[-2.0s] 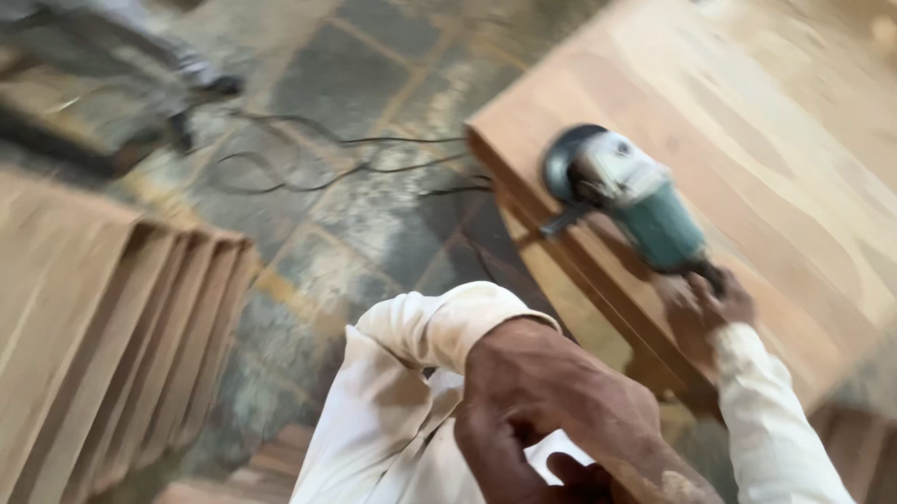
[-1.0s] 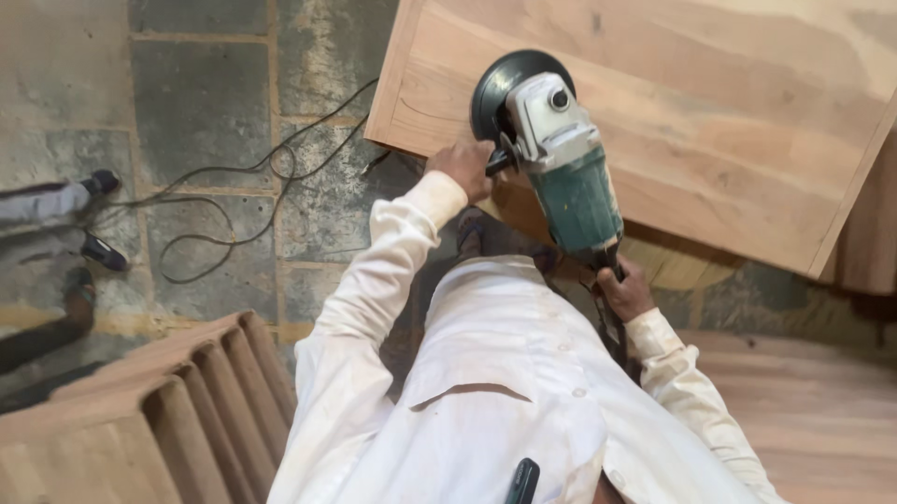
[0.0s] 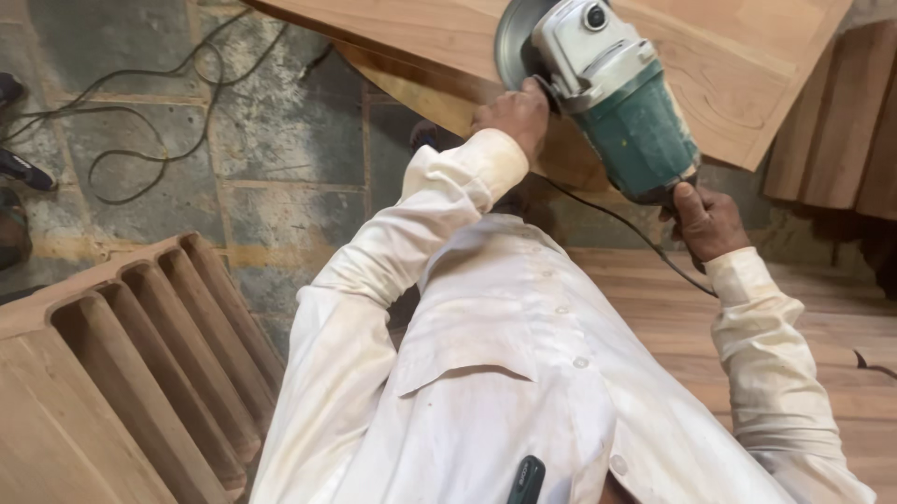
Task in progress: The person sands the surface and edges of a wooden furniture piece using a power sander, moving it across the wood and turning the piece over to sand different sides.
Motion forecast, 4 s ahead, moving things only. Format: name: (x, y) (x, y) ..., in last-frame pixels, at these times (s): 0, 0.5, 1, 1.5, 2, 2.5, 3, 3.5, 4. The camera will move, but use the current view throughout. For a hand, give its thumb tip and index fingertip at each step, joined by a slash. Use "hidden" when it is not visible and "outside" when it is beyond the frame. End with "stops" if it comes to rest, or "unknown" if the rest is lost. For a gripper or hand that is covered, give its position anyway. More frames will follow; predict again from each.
teal and silver power sander: (614, 92) (721, 110) (686, 84) (493, 40) (456, 15) (642, 24) (794, 89) (753, 49) outside
left hand: (528, 108)/(525, 99) (641, 93)/(633, 81) (606, 72)/(600, 55) (414, 64)/(407, 58) (388, 54)/(374, 34) (565, 47)/(551, 25) (727, 57)/(714, 45) (685, 16)/(674, 4) outside
right hand: (679, 187)/(667, 211) (766, 205)/(726, 231) (738, 180)/(704, 202) (581, 114)/(585, 151) (544, 84)/(554, 130) (707, 120)/(681, 162) (830, 181)/(770, 215) (788, 149)/(733, 185) (600, 20)/(592, 82)

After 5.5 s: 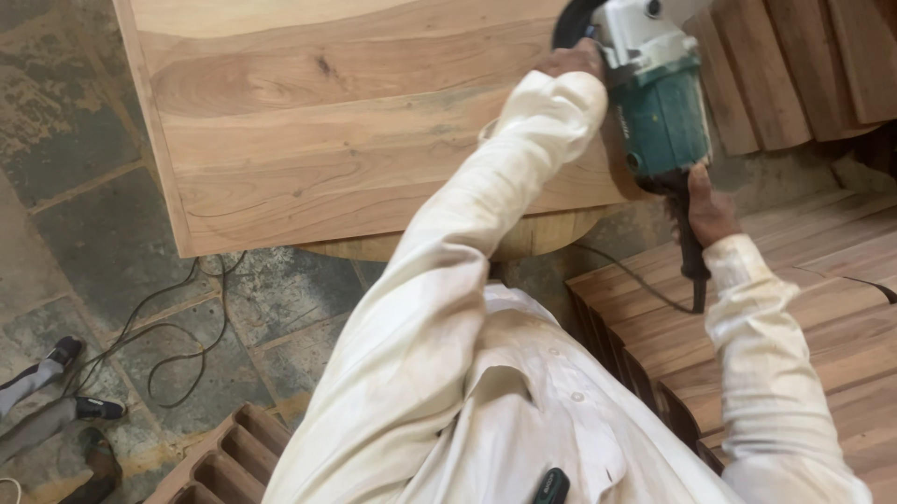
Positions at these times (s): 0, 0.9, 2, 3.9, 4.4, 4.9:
teal and silver power sander: (653, 84) (336, 63) (429, 37) (206, 88) (358, 53) (569, 40)
left hand: (585, 74)/(577, 57) (286, 76)/(269, 68) (373, 55)/(354, 47) unknown
right hand: (697, 167)/(667, 203) (394, 114)/(422, 157) (495, 83)/(511, 133) (253, 116)/(300, 148) (396, 91)/(422, 131) (596, 118)/(575, 152)

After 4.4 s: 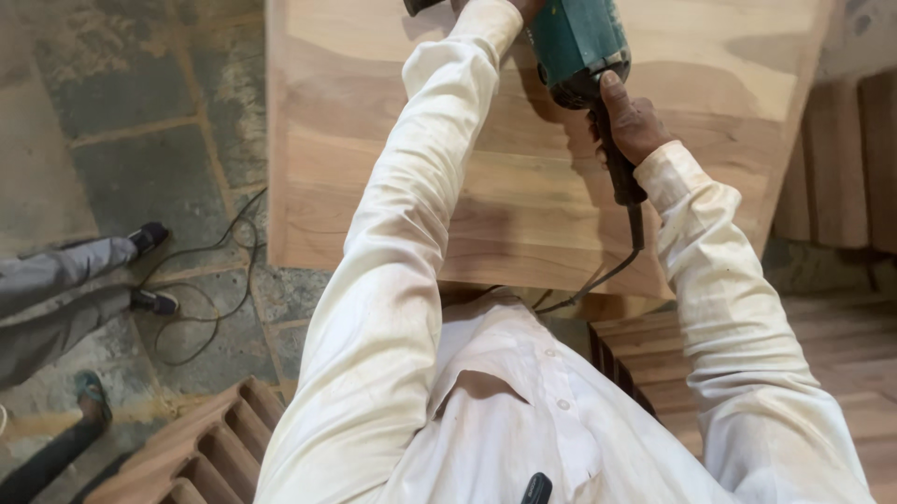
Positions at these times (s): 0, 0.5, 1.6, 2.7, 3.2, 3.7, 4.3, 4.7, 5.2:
teal and silver power sander: (575, 28) (774, 73) (518, 142) (432, 121) (475, 133) (463, 118) (458, 129) (494, 133) (451, 147)
right hand: (609, 73)/(593, 122) (783, 152)/(728, 183) (569, 218)/(561, 242) (501, 220)/(503, 236) (524, 196)/(521, 219) (522, 202)/(515, 221) (514, 218)/(509, 227) (534, 228)/(524, 238) (508, 233)/(504, 248)

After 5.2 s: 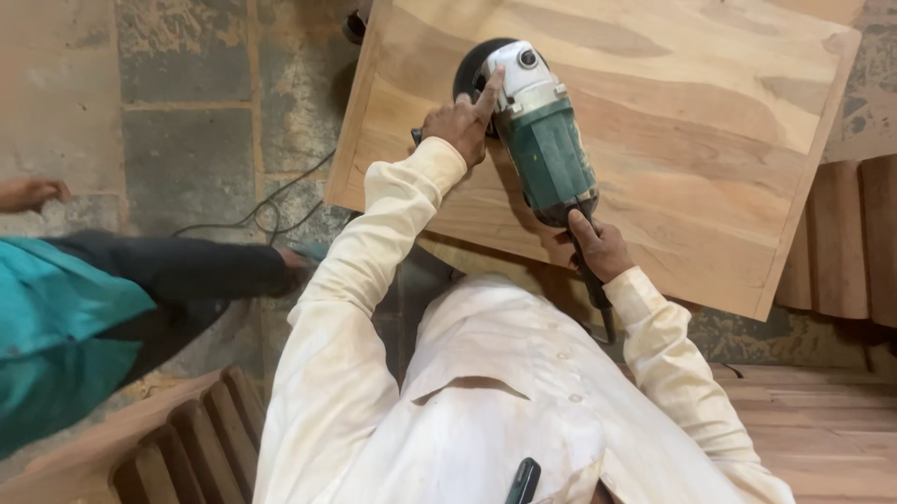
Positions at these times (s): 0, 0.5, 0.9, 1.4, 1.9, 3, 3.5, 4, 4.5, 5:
teal and silver power sander: (534, 123) (543, 121) (541, 117) (492, 95) (494, 68) (824, 151) (825, 165) (650, 107) (503, 61) (511, 61)
left hand: (475, 139)/(498, 67) (479, 121)/(509, 54) (476, 115)/(507, 50) (393, 146)/(394, 111) (255, 281)/(264, 286) (615, 153)/(602, 147) (857, 152)/(833, 111) unknown
right hand: (574, 214)/(563, 233) (573, 212)/(563, 234) (572, 209)/(568, 239) (543, 164)/(547, 201) (518, 102)/(523, 142) (820, 209)/(766, 232) (803, 236)/(747, 253) (653, 183)/(633, 214) (534, 129)/(538, 170) (556, 126)/(561, 168)

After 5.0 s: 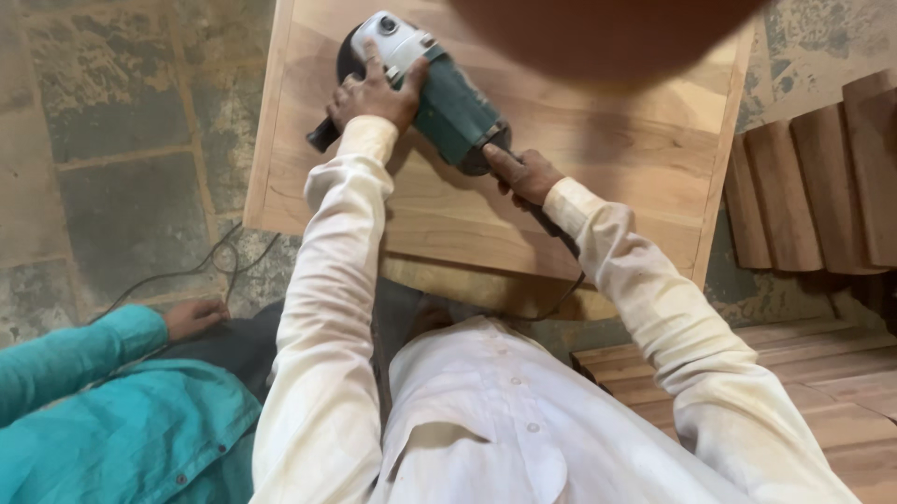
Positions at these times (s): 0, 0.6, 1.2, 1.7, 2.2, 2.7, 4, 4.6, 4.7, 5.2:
teal and silver power sander: (428, 87) (571, 107) (697, 158) (662, 166) (453, 73) (359, 86) (720, 189) (494, 146) (453, 146) (384, 210)
left hand: (423, 62)/(367, 36) (583, 86)/(532, 38) (728, 143)/(700, 84) (692, 151)/(666, 89) (459, 53)/(408, 15) (348, 60)/(293, 40) (751, 183)/(726, 118) (505, 141)/(451, 84) (459, 144)/(401, 92) (380, 203)/(311, 171)
right hand: (488, 147)/(503, 186) (610, 183)/(602, 212) (697, 239)/(665, 261) (660, 250)/(635, 273) (503, 143)/(505, 178) (418, 134)/(437, 166) (714, 269)/(673, 286) (542, 227)/(537, 251) (509, 225)/(509, 246) (455, 265)/(475, 288)

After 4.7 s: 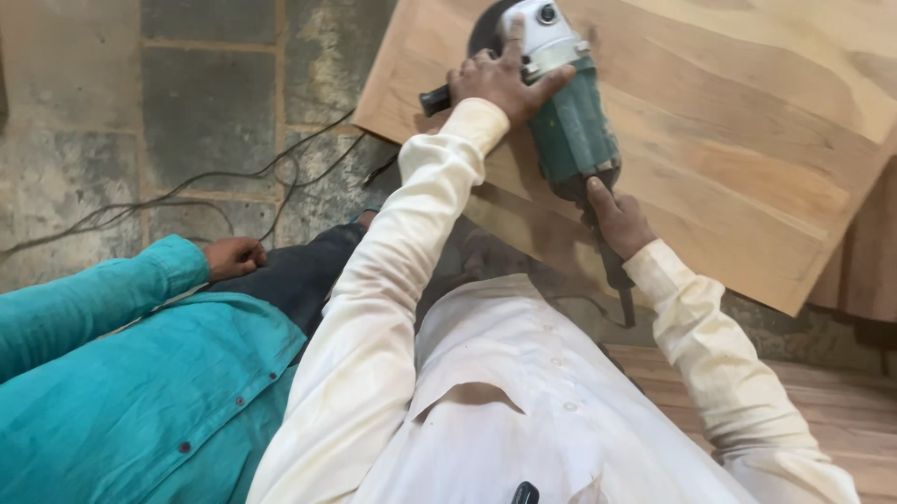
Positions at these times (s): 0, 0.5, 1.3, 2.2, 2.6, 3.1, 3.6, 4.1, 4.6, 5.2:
teal and silver power sander: (558, 84) (472, 138) (705, 225) (735, 255) (567, 165) (468, 70) outside outside (841, 32) (844, 128)
left hand: (568, 81)/(518, 14) (472, 128)/(406, 82) (725, 232)/(679, 150) (759, 261)/(739, 168) (570, 174)/(517, 96) (467, 64)/(394, 3) outside outside (869, 5)/outside (875, 119)/(886, 55)
right hand: (595, 181)/(585, 207) (532, 210)/(543, 241) (716, 325)/(696, 344) (737, 352)/(690, 351) (618, 261)/(611, 286) (543, 151)/(553, 188) (559, 54)/(552, 101) (635, 30)/(613, 86) (829, 121)/(764, 159) (801, 203)/(732, 219)

